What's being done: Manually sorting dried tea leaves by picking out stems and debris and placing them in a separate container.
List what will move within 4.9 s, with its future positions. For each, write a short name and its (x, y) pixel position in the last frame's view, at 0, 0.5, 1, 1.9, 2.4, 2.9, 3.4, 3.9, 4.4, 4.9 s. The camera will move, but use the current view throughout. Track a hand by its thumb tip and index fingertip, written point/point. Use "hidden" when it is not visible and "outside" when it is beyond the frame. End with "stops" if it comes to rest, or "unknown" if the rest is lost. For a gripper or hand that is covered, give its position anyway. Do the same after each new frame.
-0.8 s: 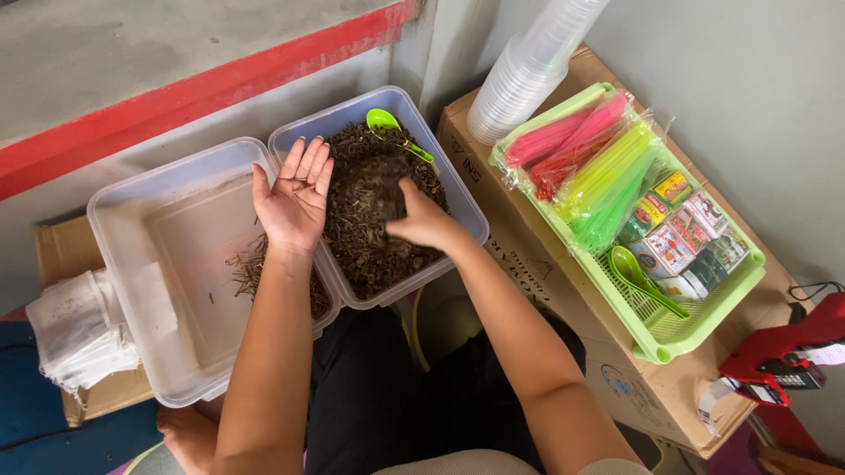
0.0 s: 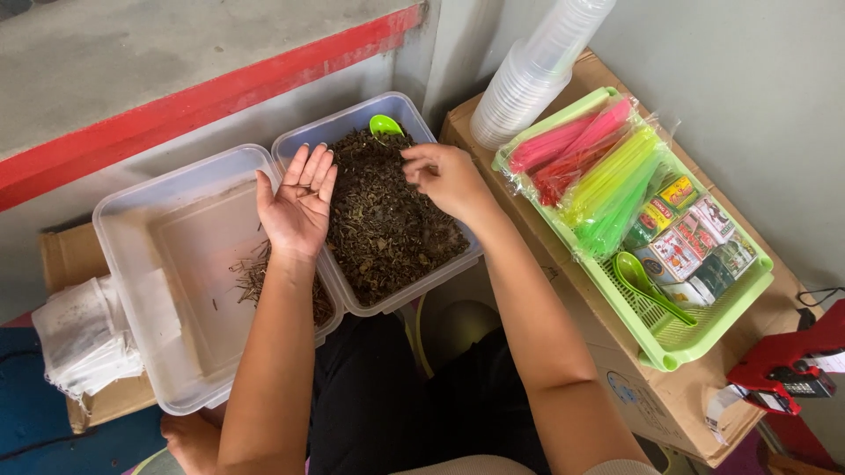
left hand: (258, 173)/(306, 148) (258, 173)/(306, 148) (258, 171)/(308, 146) (266, 172)/(307, 146) (287, 171)/(308, 147) (267, 171)/(308, 147) stops
right hand: (421, 173)/(403, 155) (447, 221)/(434, 217) (443, 201)/(457, 215) (355, 166)/(337, 163) (427, 225)/(420, 202) (417, 267)/(408, 226) (392, 193)/(391, 182) (400, 156)/(386, 153) (419, 219)/(414, 216) (423, 227)/(417, 219)

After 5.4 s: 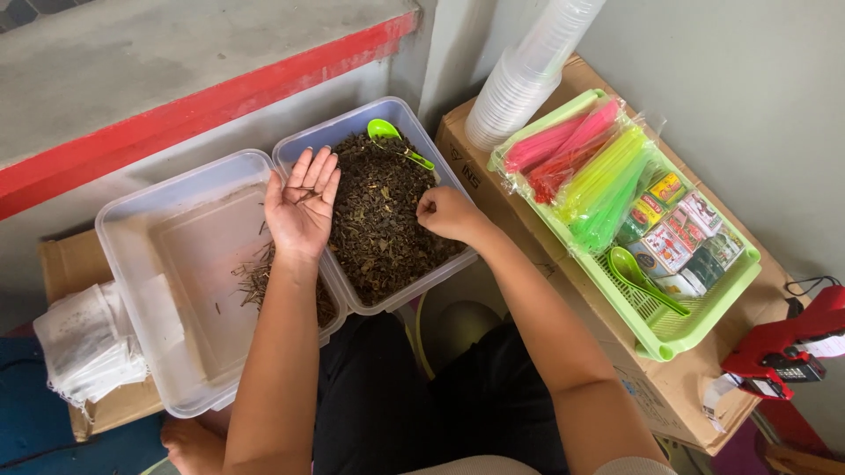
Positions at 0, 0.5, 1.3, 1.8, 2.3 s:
right hand: (419, 213)/(416, 215) (339, 190)/(328, 185) (398, 260)/(385, 223) (398, 176)/(386, 160) (418, 221)/(408, 224)

